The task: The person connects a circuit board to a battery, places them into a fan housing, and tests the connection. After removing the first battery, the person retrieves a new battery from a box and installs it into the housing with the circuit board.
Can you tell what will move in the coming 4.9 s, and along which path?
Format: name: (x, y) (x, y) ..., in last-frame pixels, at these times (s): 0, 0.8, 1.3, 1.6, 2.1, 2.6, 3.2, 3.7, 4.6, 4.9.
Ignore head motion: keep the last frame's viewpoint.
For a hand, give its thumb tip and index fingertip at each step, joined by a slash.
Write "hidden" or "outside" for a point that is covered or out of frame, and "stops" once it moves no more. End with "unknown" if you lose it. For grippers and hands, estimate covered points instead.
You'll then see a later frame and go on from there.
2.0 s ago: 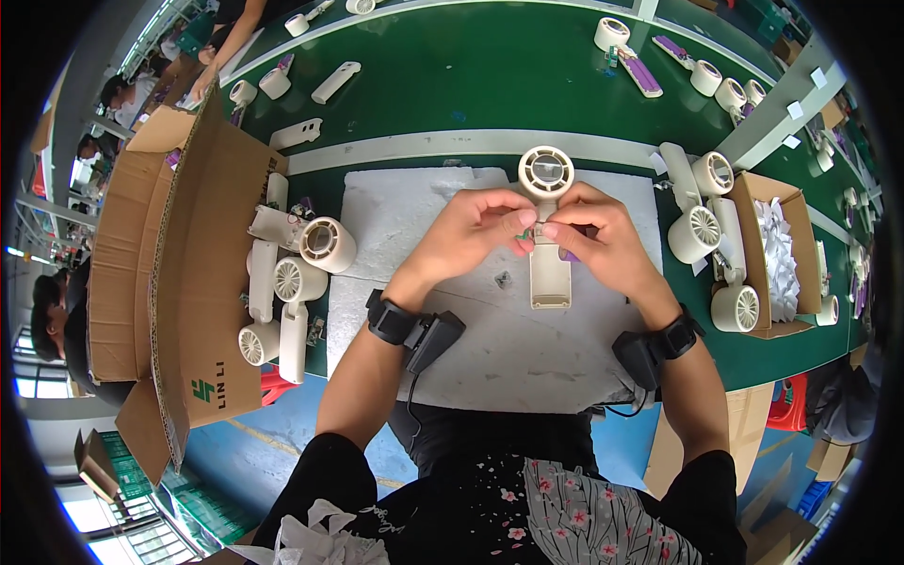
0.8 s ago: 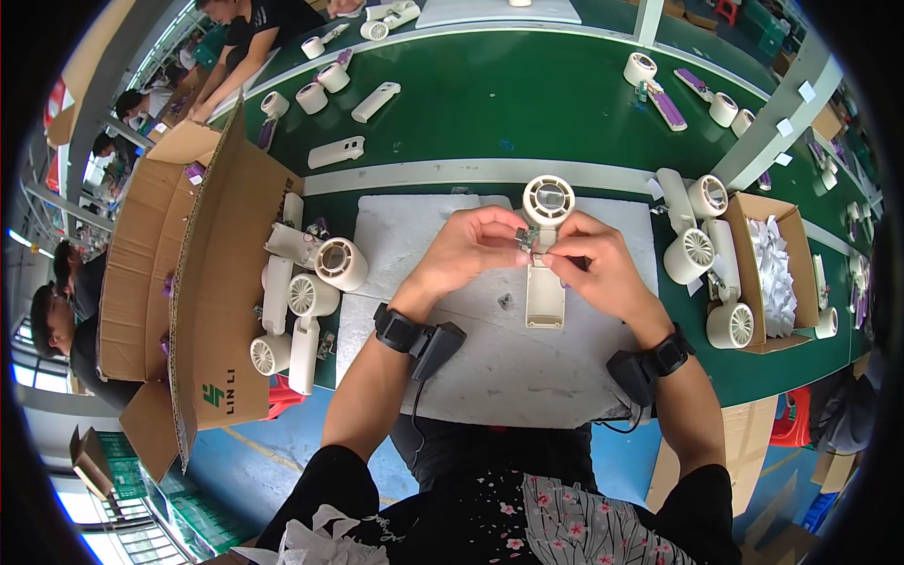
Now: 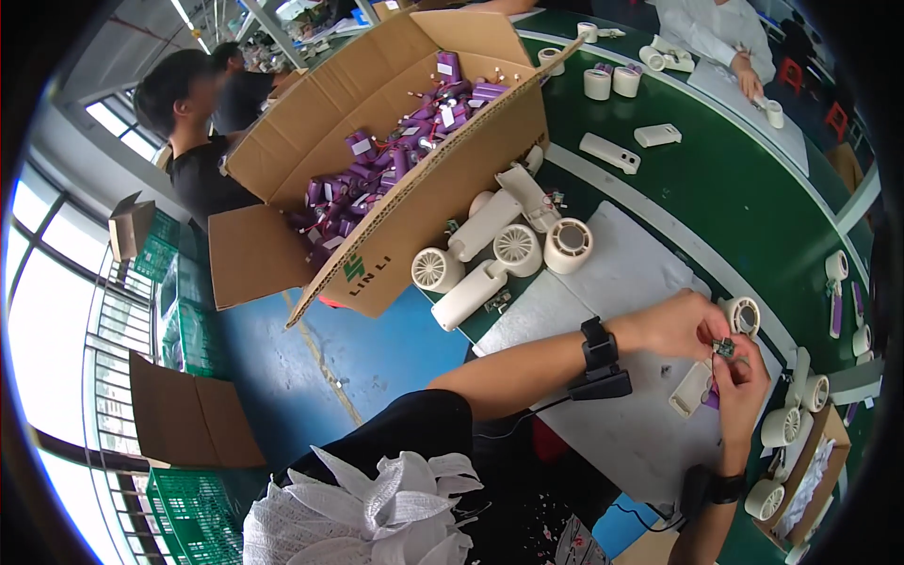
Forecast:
purple battery pack: (712, 395) (712, 395) (712, 395) (712, 395) (712, 395) (712, 395) (712, 395) (712, 395) (724, 380) (724, 377)
right hand: (716, 360)/(727, 338) (725, 355)/(734, 340) (714, 356)/(725, 341) (711, 361)/(720, 349) (712, 356)/(721, 345) (712, 358)/(722, 350) (710, 359)/(720, 350) (709, 360)/(719, 361) (729, 394)/(738, 383) (732, 398)/(737, 386)

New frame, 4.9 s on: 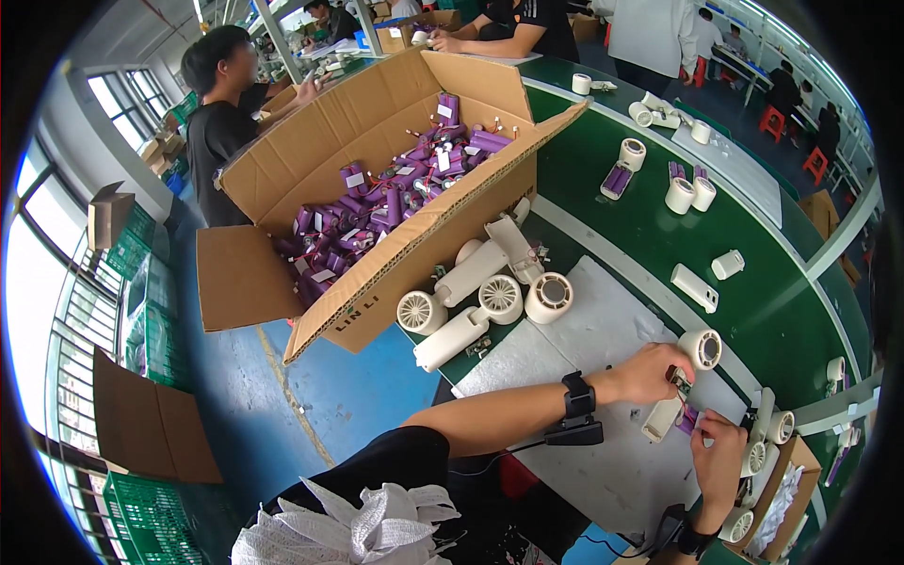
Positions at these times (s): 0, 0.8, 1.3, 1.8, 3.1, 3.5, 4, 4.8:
purple battery pack: (691, 420) (689, 420) (690, 422) (690, 424) (692, 431) (674, 430) (658, 419) (660, 417)
right hand: (698, 438)/(703, 427) (699, 438)/(703, 433) (700, 437)/(701, 432) (714, 430)/(714, 428) (684, 465)/(689, 398) (663, 462)/(677, 403) (645, 447)/(671, 400) (652, 443)/(674, 421)

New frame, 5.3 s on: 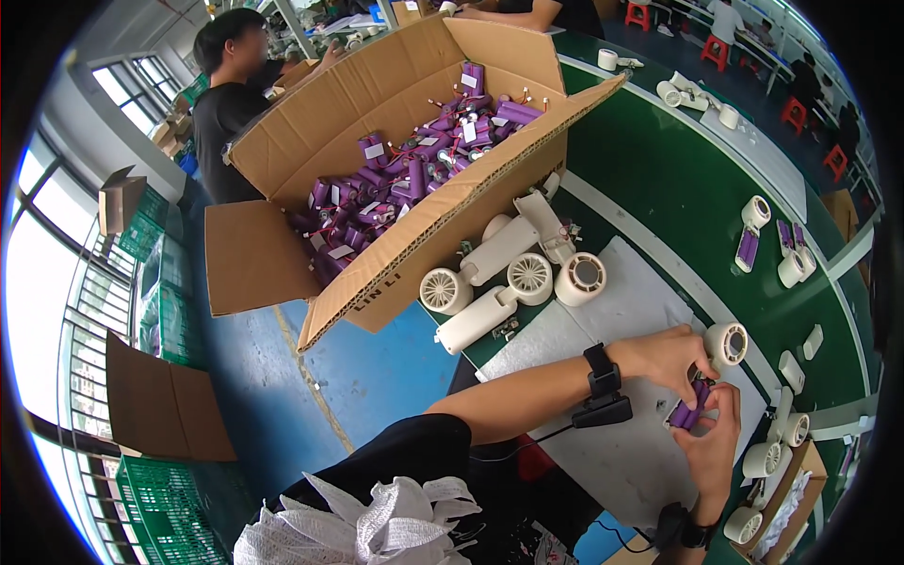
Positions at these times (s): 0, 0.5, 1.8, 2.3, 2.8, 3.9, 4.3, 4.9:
white handheld fan housing: (705, 380) (702, 377) (704, 378) (797, 298) stops
purple battery pack: (688, 408) (685, 403) (682, 408) (791, 314) stops
white handheld fan housing: (500, 301) (500, 301) (500, 301) (500, 301) (500, 301) (500, 301) (517, 292) (507, 304)
white handheld fan housing: (476, 267) (476, 267) (476, 267) (476, 267) (476, 267) (476, 267) (494, 252) (502, 256)
left hand: (684, 407)/(714, 379) (681, 410)/(712, 385) (684, 399)/(714, 368) (705, 339)/(695, 334) (602, 470)/(576, 451) (473, 398)/(483, 360) (502, 320)/(509, 239) (508, 313)/(512, 218)
right hand: (675, 430)/(707, 401) (670, 431)/(704, 392) (666, 429)/(698, 384) (697, 322)/(705, 302) (699, 331)/(700, 327) (638, 309)/(653, 276) (546, 239)/(568, 222) (540, 211)/(540, 207)

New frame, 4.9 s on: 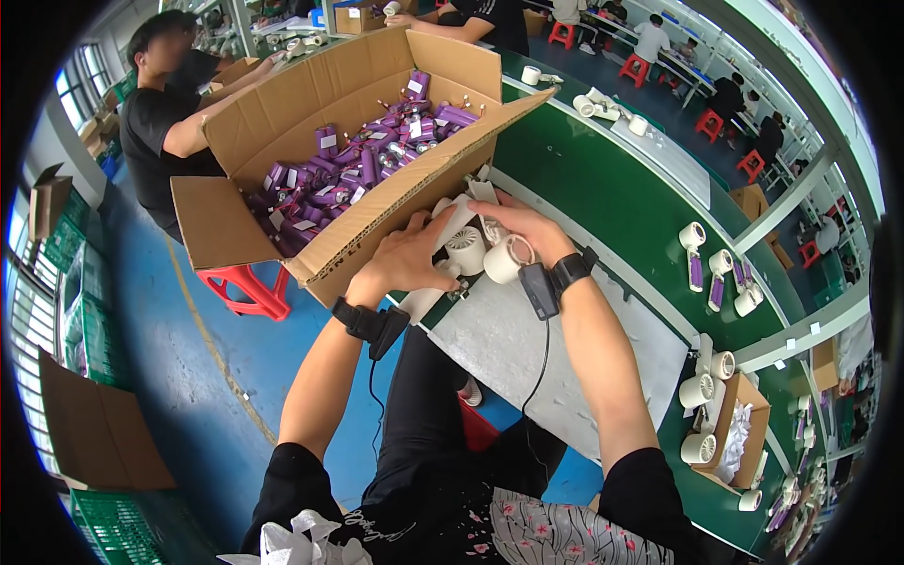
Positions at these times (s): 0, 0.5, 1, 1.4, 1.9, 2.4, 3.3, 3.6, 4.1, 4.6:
white handheld fan housing: (497, 233) (502, 227) (552, 250) (604, 281) (642, 290) (614, 324) (623, 331) stops
small green circuit board: hidden hidden hidden hidden (642, 310) (593, 323) (607, 325) (608, 328) (612, 326) (602, 327)
purple battery pack: hidden hidden hidden (591, 269) (661, 315) (632, 354) (630, 351) (631, 348) (631, 349) (623, 350)
white handheld fan housing: (446, 275) (451, 279) (422, 289) (428, 276) (437, 259) stops
white handheld fan housing: (441, 234) (451, 236) (445, 234) (449, 232) (422, 247) stops
left hand: (448, 283)/(448, 202) (463, 277)/(450, 210) (444, 268)/(442, 218) (460, 248)/(462, 197) (627, 300)/(625, 265) (620, 271)/(614, 276) (609, 345)/(612, 323) (607, 339)/(611, 327) (609, 335)/(616, 327) (594, 324)/(607, 326)
right hand: (473, 196)/(470, 194) (487, 190)/(481, 205) (537, 207)/(539, 210) (611, 233)/(602, 245) (687, 307)/(666, 301) (620, 333)/(625, 315) (619, 342)/(623, 334) (616, 338)/(620, 333) (612, 339)/(616, 336) (608, 342)/(611, 337)

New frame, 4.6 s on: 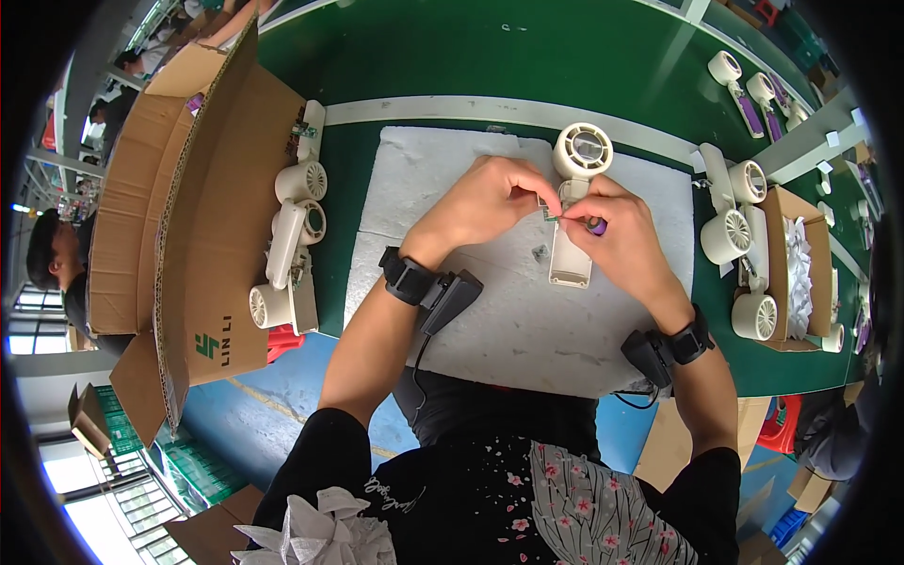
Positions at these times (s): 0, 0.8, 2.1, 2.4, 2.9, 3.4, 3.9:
small green circuit board: (548, 209) (550, 194) stops
purple battery pack: (595, 225) (601, 215) hidden (615, 219) (613, 221) (615, 222) (610, 232)
left hand: (535, 210)/(553, 204) (572, 223)/(566, 211) (573, 200)/(572, 201) (564, 214)/(568, 199) (551, 217)/(560, 188) stops
right hand: (568, 225)/(569, 215) (598, 221)/(597, 158) (582, 204)/(584, 197) (582, 206)/(582, 201) (574, 218)/(575, 215) stops

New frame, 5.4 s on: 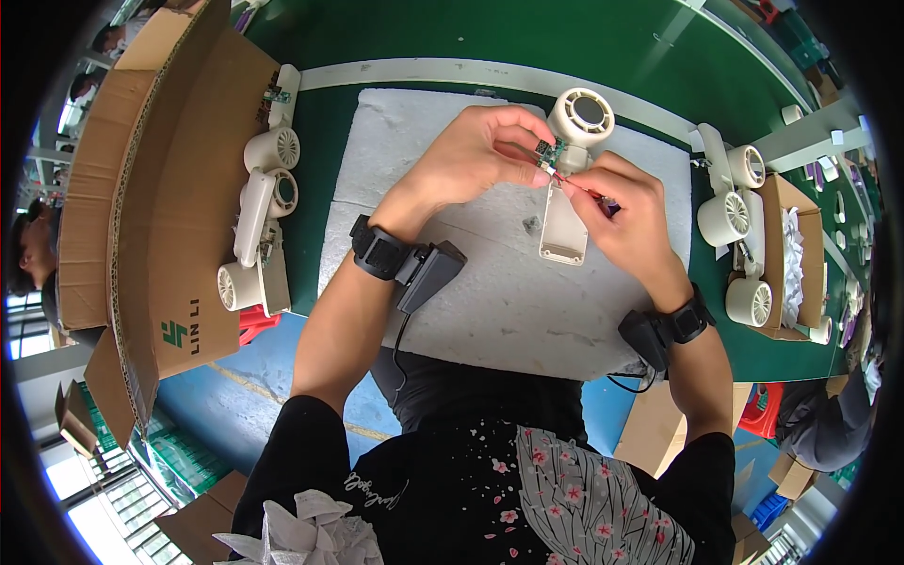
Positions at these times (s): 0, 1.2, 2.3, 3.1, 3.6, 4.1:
small green circuit board: (548, 154) (552, 157) (570, 166) (578, 167) (577, 171) (570, 164)
purple battery pack: (609, 206) (606, 203) (603, 193) (610, 189) stops
left hand: (547, 183)/(552, 147) (546, 185)/(554, 150) (547, 178)/(576, 148) (550, 178)/(568, 157) (545, 178)/(563, 158) (553, 187)/(565, 150)
right hand: (569, 188)/(570, 182) (573, 188)/(575, 185) (571, 179)/(583, 154) (572, 179)/(580, 144) (570, 178)/(573, 143) (573, 172)/(580, 149)

